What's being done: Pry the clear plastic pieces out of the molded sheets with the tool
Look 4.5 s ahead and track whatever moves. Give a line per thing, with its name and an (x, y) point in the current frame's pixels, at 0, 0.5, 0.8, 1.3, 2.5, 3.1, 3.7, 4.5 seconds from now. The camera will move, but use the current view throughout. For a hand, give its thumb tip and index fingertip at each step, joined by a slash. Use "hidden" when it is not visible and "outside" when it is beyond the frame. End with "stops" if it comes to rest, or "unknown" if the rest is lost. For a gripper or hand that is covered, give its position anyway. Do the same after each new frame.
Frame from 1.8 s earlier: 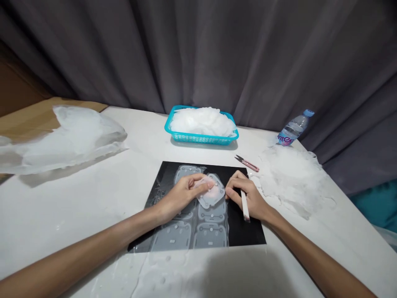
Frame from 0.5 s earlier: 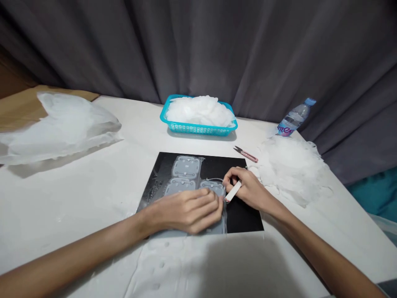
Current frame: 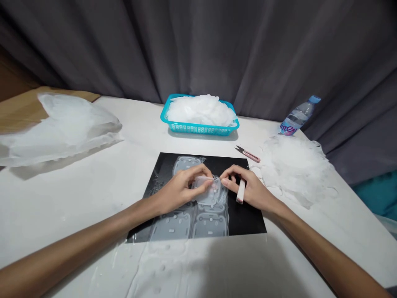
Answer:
white flat-handled craft tool: (241, 190) (241, 196) (239, 201) (236, 206) (238, 205) (234, 188) (239, 195) (234, 208)
clear plastic piece: (208, 191) (207, 192) (208, 194) (209, 193) (211, 190) (218, 192) (209, 188) (207, 190)
left hand: (213, 182)/(211, 184) (218, 186)/(217, 185) (214, 192)/(218, 189) (216, 191)/(215, 187) (216, 190)/(216, 185) (212, 200)/(223, 201) (213, 183)/(213, 178) (215, 189)/(216, 185)
right hand: (221, 181)/(220, 182) (219, 182)/(220, 189) (221, 186)/(222, 193) (221, 186)/(220, 191) (224, 184)/(223, 189) (227, 178)/(227, 182) (219, 183)/(219, 183) (222, 185)/(222, 187)

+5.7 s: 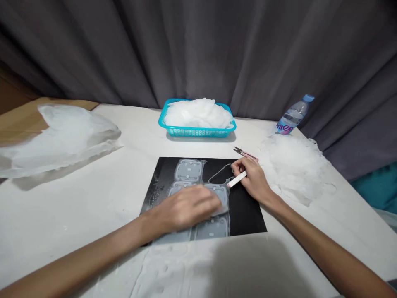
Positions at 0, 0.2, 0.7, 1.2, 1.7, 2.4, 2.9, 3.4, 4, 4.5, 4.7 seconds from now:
white flat-handled craft tool: (238, 179) (248, 188) (299, 146) (289, 158) (215, 186) (208, 189) (205, 190) (210, 193) (210, 209) (239, 149) (231, 173)
clear molded plastic sheet: (192, 231) (192, 231) (192, 231) (192, 231) (184, 221) (181, 224) (180, 224) (179, 224) (178, 225) (174, 223) (166, 228)
clear plastic piece: (219, 204) (207, 186) hidden hidden hidden hidden hidden hidden hidden hidden hidden
clear plastic piece: (189, 170) (189, 170) (189, 170) (189, 170) (189, 170) (189, 170) (189, 170) (189, 170) (189, 170) (202, 147) (165, 161)
left hand: (214, 203)/(221, 206) (209, 174)/(207, 175) (207, 178)/(207, 172) (183, 207)/(194, 178) (182, 210)/(188, 177) (180, 201)/(189, 180) (181, 201)/(189, 180) (181, 201)/(189, 177) (181, 202)/(189, 177) (179, 197)/(180, 161) (170, 175)/(181, 181)
right hand: (234, 167)/(234, 171) (231, 170)/(230, 164) (294, 133)/(292, 135) (289, 141)/(281, 140) (191, 186)/(189, 189) (184, 189)/(183, 190) (183, 191)/(181, 194) (188, 193)/(185, 194) (186, 194)/(177, 190) (219, 139)/(216, 143) (198, 161)/(193, 163)

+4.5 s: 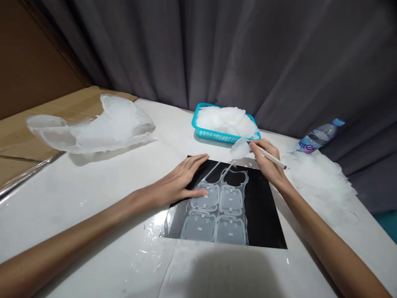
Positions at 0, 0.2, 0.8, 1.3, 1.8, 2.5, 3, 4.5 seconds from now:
white flat-handled craft tool: (270, 156) (266, 178) (242, 194) (230, 189) (227, 193) (242, 181) (240, 194) (248, 186)
clear plastic piece: (241, 149) (224, 157) (203, 191) (205, 198) (206, 198) (203, 182) (209, 183) (220, 182)
left hand: (209, 192)/(211, 158) (208, 170)/(211, 177) (217, 188)/(212, 176) (218, 192)/(212, 178) (213, 186)/(210, 188) (208, 170)/(202, 169) (212, 177)/(211, 177) (216, 184)/(215, 175)
right hand: (250, 144)/(246, 147) (235, 161)/(228, 162) (223, 177)/(212, 171) (215, 181)/(212, 182) (214, 182)/(213, 185) (230, 166)/(228, 167) (222, 183)/(222, 184) (232, 176)/(232, 173)

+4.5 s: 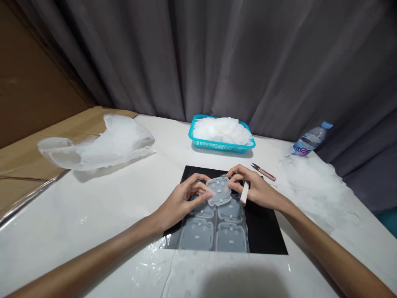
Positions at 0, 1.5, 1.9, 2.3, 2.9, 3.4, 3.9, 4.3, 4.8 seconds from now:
white flat-handled craft tool: (244, 193) (266, 193) (264, 213) (261, 216) (266, 222) (265, 226) (269, 211) (285, 221) (282, 229)
clear molded plastic sheet: (215, 224) (214, 221) (215, 228) (215, 231) (217, 233) (217, 234) (219, 232) (219, 228) (218, 237)
clear plastic piece: (231, 209) (231, 209) (231, 209) (231, 209) (231, 209) (231, 209) (241, 185) (245, 186) (226, 213)
left hand: (214, 193)/(212, 184) (217, 207)/(227, 196) (228, 223)/(233, 198) (230, 224)/(234, 196) (230, 224)/(236, 196) (231, 223)/(235, 196) (230, 219)/(227, 177) (223, 195)/(224, 200) (230, 210)/(229, 207)
right hand: (228, 184)/(229, 181) (249, 183)/(241, 190) (241, 211)/(237, 211) (240, 214)/(233, 214) (246, 217)/(235, 217) (243, 219)/(231, 217) (249, 183)/(240, 181) (254, 198)/(244, 189) (256, 196)/(241, 194)

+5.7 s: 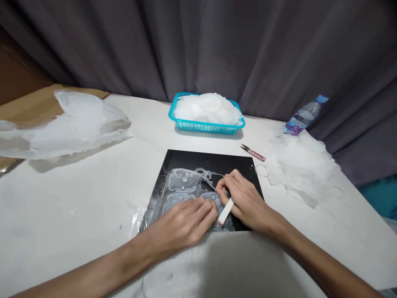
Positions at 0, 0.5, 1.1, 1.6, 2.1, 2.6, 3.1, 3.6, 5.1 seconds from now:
white flat-handled craft tool: (226, 212) (250, 197) (235, 221) (231, 197) (195, 96) (226, 186) (219, 193) (219, 195) (221, 201)
clear molded plastic sheet: (194, 198) (200, 221) (197, 218) (197, 218) (194, 214) (196, 218) (202, 218) (201, 216) (198, 218)
clear plastic piece: (211, 208) (201, 195) (206, 196) (204, 183) hidden hidden hidden hidden hidden
left hand: (205, 215)/(218, 213) (205, 189)/(208, 194) (204, 193)/(210, 195) (192, 199)/(202, 185) (182, 205)/(193, 183) (184, 209)/(198, 176) (194, 205)/(200, 171) (192, 207)/(197, 184) (190, 209)/(197, 182)
right hand: (220, 190)/(220, 196) (235, 174)/(232, 174) (217, 198)/(213, 196) (217, 174)/(211, 171) (194, 84)/(194, 91) (200, 183)/(202, 187) (197, 194)/(194, 196) (199, 196)/(193, 196) (202, 199)/(190, 200)

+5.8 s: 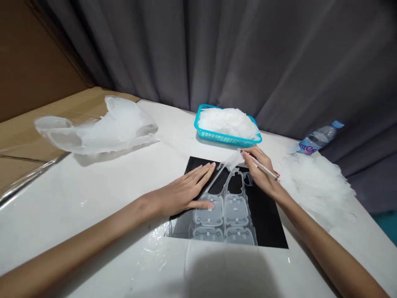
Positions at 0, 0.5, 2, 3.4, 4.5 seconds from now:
white flat-handled craft tool: (262, 167) (249, 213) (245, 183) (242, 196) (208, 124)
clear molded plastic sheet: (224, 217) (224, 224) stops
clear plastic piece: (234, 160) (211, 184) (214, 202) (216, 187) hidden
left hand: (215, 209)/(219, 168) (221, 181)/(220, 189) (218, 186)/(216, 192) (218, 178)/(209, 179) (210, 226)/(219, 201)
right hand: (242, 157)/(237, 157) (221, 201)/(211, 199) (226, 177)/(223, 177) (226, 183)/(226, 182) (213, 111)/(212, 114)

